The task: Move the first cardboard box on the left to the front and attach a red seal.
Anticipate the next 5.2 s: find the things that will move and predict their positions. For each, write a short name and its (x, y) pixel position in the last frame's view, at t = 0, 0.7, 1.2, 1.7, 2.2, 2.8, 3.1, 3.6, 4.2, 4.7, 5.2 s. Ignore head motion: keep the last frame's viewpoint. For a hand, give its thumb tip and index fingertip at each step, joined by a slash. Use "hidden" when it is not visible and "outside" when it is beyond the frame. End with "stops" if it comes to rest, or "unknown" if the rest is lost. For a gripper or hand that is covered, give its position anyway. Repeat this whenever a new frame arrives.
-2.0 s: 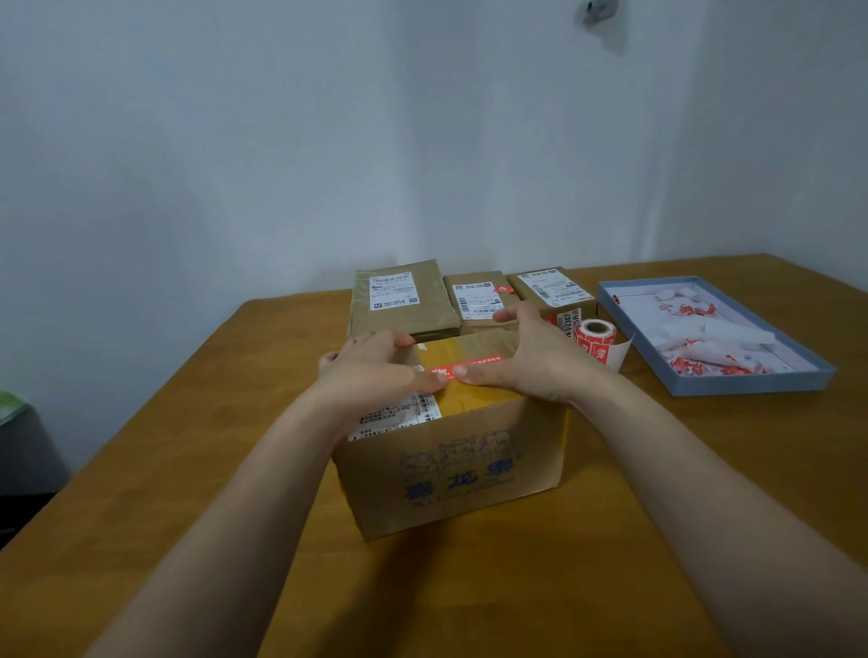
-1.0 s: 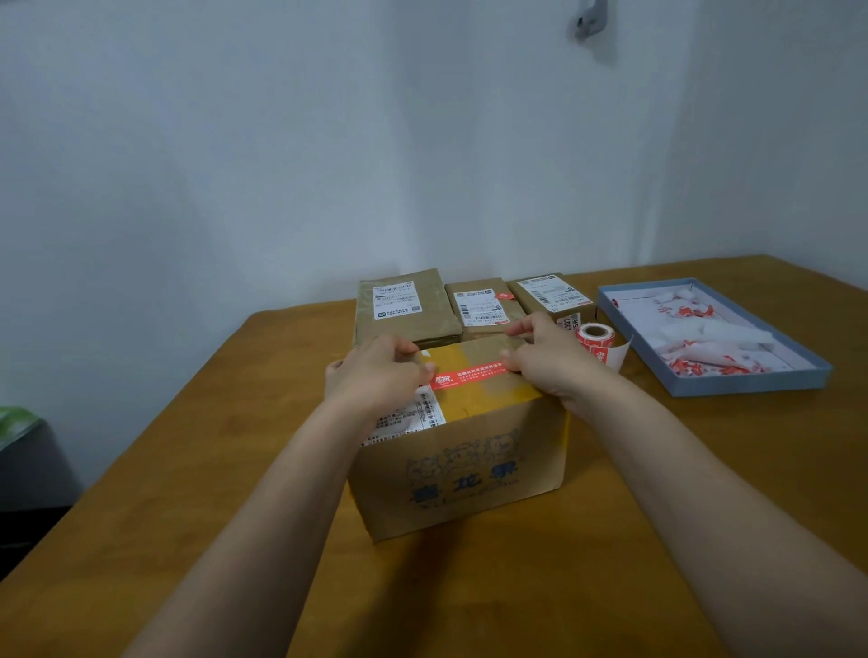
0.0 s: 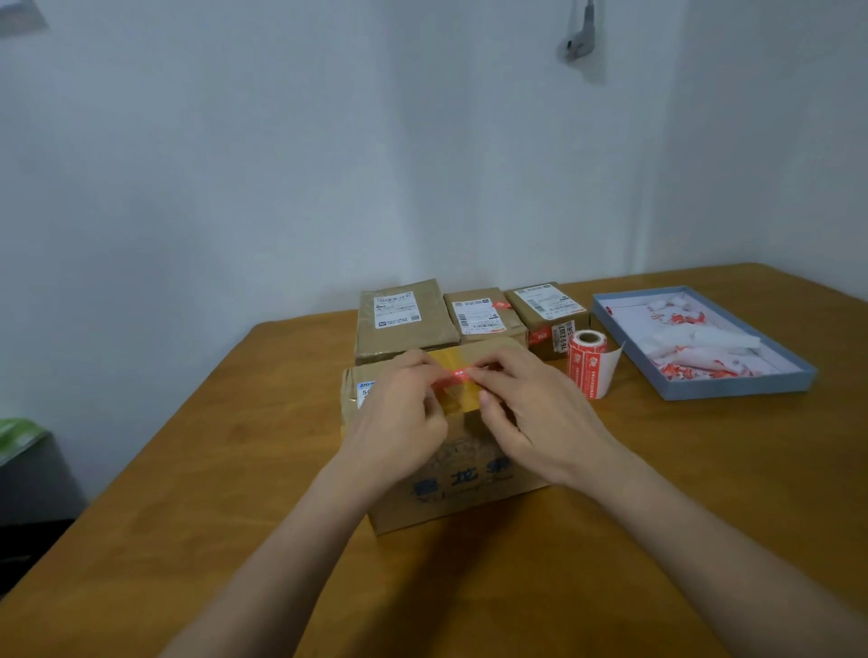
cardboard box with yellow tape and blue print: (454, 434) (456, 433) (451, 401) (460, 399) (463, 422) (466, 431) (470, 431) (479, 446) (501, 463) (496, 466) (484, 469)
left hand: (431, 384)/(458, 366) (368, 406)/(347, 370) (396, 386)/(343, 355) (339, 370)/(373, 388) (345, 354)/(373, 390) (385, 371)/(355, 350) (381, 360)/(355, 337) (415, 381)/(405, 368) (497, 423)/(457, 356) (505, 417)/(462, 354) (493, 423)/(471, 356)
right hand: (478, 389)/(464, 379) (526, 420)/(554, 374) (569, 360)/(556, 352) (564, 328)/(546, 329) (577, 349)/(557, 382) (549, 363)/(560, 331) (559, 336)/(570, 375) (559, 335)/(553, 337) (496, 380)/(482, 376) (480, 375)/(469, 377) (470, 388)/(454, 391)

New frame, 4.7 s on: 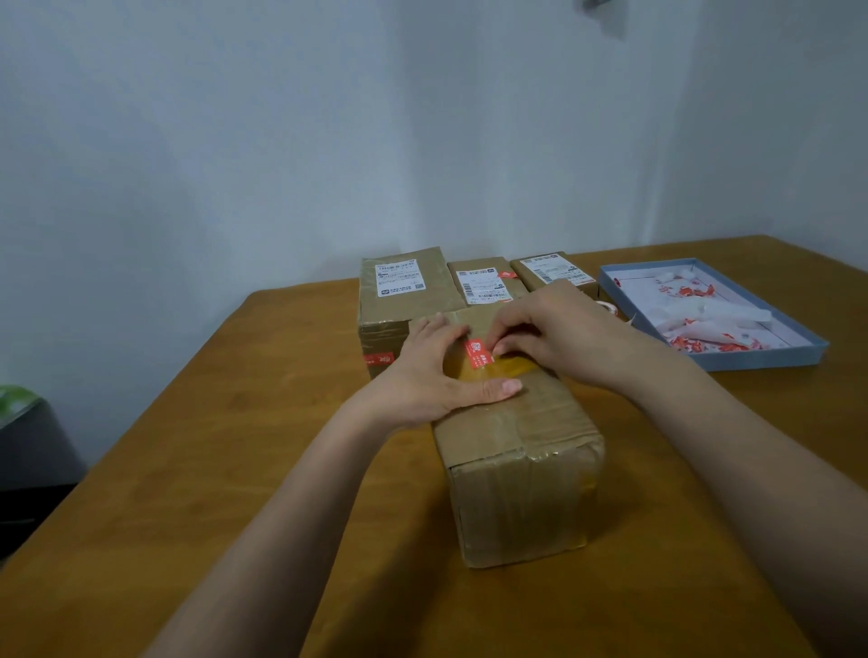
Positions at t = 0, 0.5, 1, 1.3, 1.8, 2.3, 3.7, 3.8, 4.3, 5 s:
short red seal sticker: (477, 353) (468, 353) (465, 353) (471, 352) (473, 351) (476, 349) (484, 344) (485, 342) (492, 336) (486, 332)
left hand: (519, 388)/(471, 323) (506, 393)/(481, 326) (508, 393)/(482, 327) (509, 392)/(484, 326) (508, 396)/(483, 326) (508, 392)/(483, 326) (510, 393)/(471, 318) (513, 390)/(470, 317) (473, 351)/(476, 354) (472, 345)/(475, 351)
right hand: (492, 345)/(480, 347) (481, 358)/(464, 361) (476, 354)/(462, 350) (486, 357)/(469, 356) (477, 355)/(473, 355) (473, 350)/(470, 347) (483, 343)/(478, 343) stops

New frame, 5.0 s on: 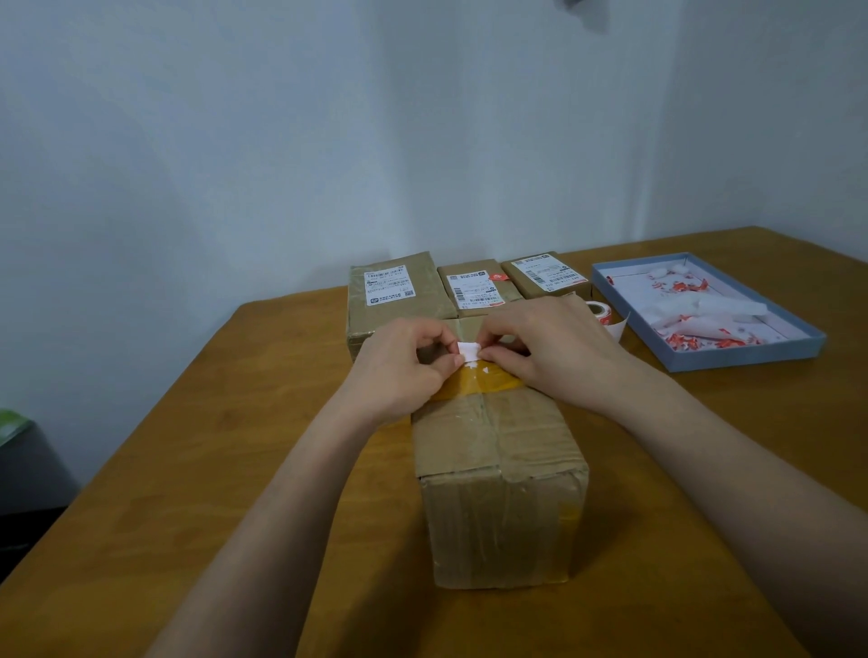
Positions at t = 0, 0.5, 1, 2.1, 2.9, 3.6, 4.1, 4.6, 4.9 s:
short red seal sticker: (468, 351) (467, 350) (465, 347) (467, 342) (467, 340) (465, 338) stops
left hand: (463, 355)/(466, 361) (460, 344)/(459, 348) (460, 340)/(456, 345) (461, 345)/(456, 348) (458, 336)/(454, 344) (454, 334)/(452, 340) (454, 332)/(452, 341) (452, 329)/(451, 338) (450, 326)/(449, 334)
right hand: (477, 347)/(474, 349) (477, 344)/(476, 346) (474, 338)/(473, 340) (479, 333)/(479, 337) (475, 337)/(475, 341) (475, 331)/(472, 336) (474, 330)/(475, 338) stops

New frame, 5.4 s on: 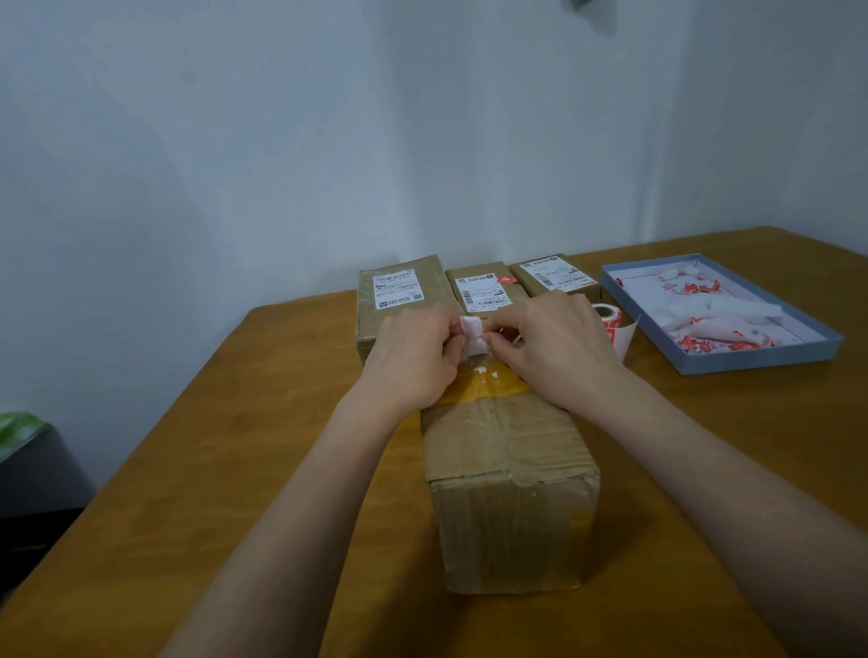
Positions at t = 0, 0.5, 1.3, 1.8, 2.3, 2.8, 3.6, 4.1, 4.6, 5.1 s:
cardboard box with yellow tape and blue print: (509, 454) (509, 454) (505, 455) (462, 457) (430, 404) stops
short red seal sticker: (473, 335) (474, 333) (511, 297) (569, 289) (550, 307) (541, 328) (535, 341) (615, 356) (656, 390) (717, 320)
left hand: (461, 324)/(461, 331) (459, 321)/(466, 319) (483, 403)/(445, 317) (501, 402)/(459, 342) (507, 340)/(512, 301) (526, 334)/(528, 331) (534, 348)/(523, 325) (613, 363)/(614, 347) (651, 383)/(656, 384) (623, 404)/(611, 379)
right hand: (486, 325)/(484, 334) (484, 319)/(482, 320) (516, 304)/(517, 307) (575, 291)/(583, 300) (560, 319)/(557, 318) (550, 331)/(545, 318) (549, 327)/(530, 323) (621, 358)/(609, 358) (663, 384)/(658, 381) (725, 328)/(726, 310)

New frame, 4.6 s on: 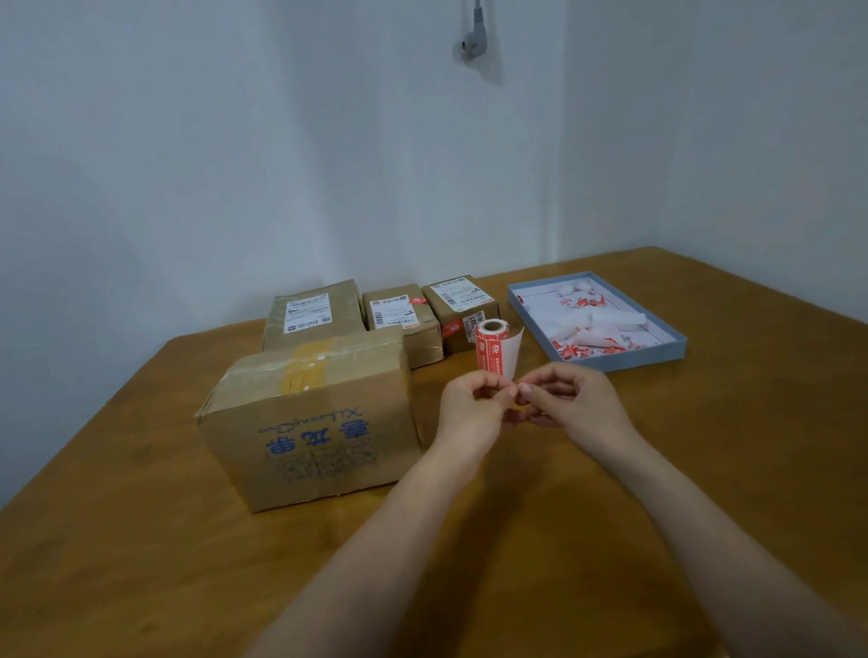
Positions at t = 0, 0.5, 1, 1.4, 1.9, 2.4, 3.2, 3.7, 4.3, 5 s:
short red seal sticker: (517, 392) (583, 329) hidden hidden hidden hidden hidden hidden hidden hidden
roll of red seal stickers: (494, 350) (494, 350) (494, 350) (494, 350) (487, 350) (488, 367) stops
long red seal sticker: hidden hidden hidden hidden hidden (497, 365) (496, 363) (500, 360) (504, 360) (536, 352)
left hand: (513, 386)/(518, 388) (505, 408)/(497, 386) (487, 387)/(481, 362) (479, 380)/(459, 323) (489, 369)/(489, 333) (489, 361)/(489, 346) (487, 357)/(495, 349) (493, 356)/(499, 351) (494, 354)/(497, 349) (488, 352)/(488, 348)
right hand: (521, 387)/(518, 384) (588, 336)/(590, 320) (555, 352)/(553, 323) (515, 384)/(516, 350) (502, 392)/(497, 334) (499, 361)/(505, 352) (503, 351)/(501, 346) (503, 350)/(502, 347) (508, 350)/(506, 350) (554, 330)/(551, 336)

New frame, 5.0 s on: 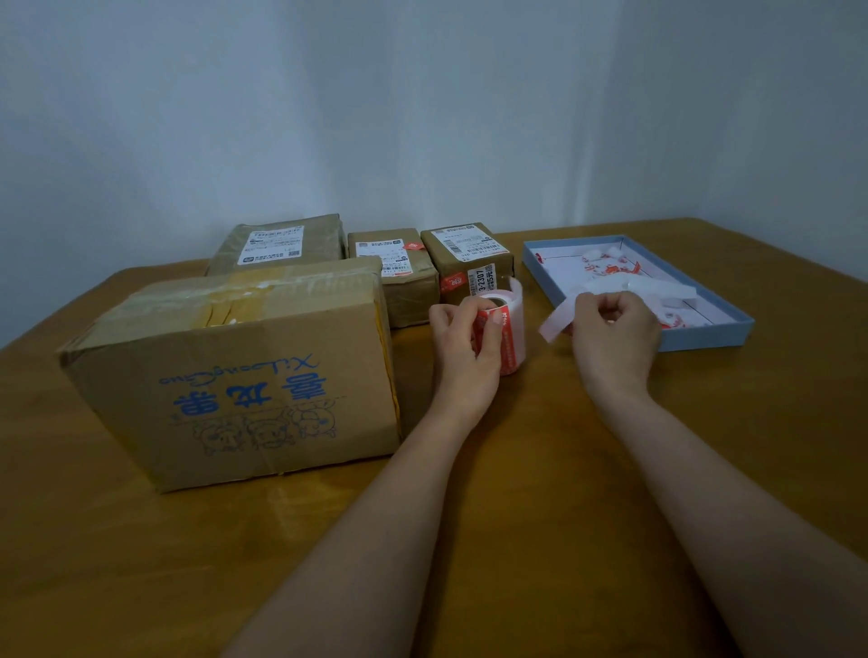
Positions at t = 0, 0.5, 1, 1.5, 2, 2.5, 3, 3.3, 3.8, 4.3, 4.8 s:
long red seal sticker: (560, 317) (550, 292) (513, 228) (360, 166) (229, 191) (236, 243) (240, 275) (249, 290) (253, 293) stops
left hand: (498, 311)/(498, 305) (509, 306)/(510, 302) (503, 223)/(514, 234) (303, 189)/(324, 199) (157, 196)/(174, 214) (187, 230)/(190, 254) (189, 265)/(184, 292) (200, 276)/(197, 302) (200, 285)/(196, 310) stops
right hand: (589, 290)/(583, 298) (568, 281)/(564, 286) (529, 231)/(525, 223) (452, 154)/(459, 139) (285, 158)/(298, 191) (278, 219)/(287, 250) (271, 240)/(291, 275) (278, 260)/(293, 287) (283, 265)/(300, 301) (292, 269)/(305, 308) (293, 270)/(304, 306)

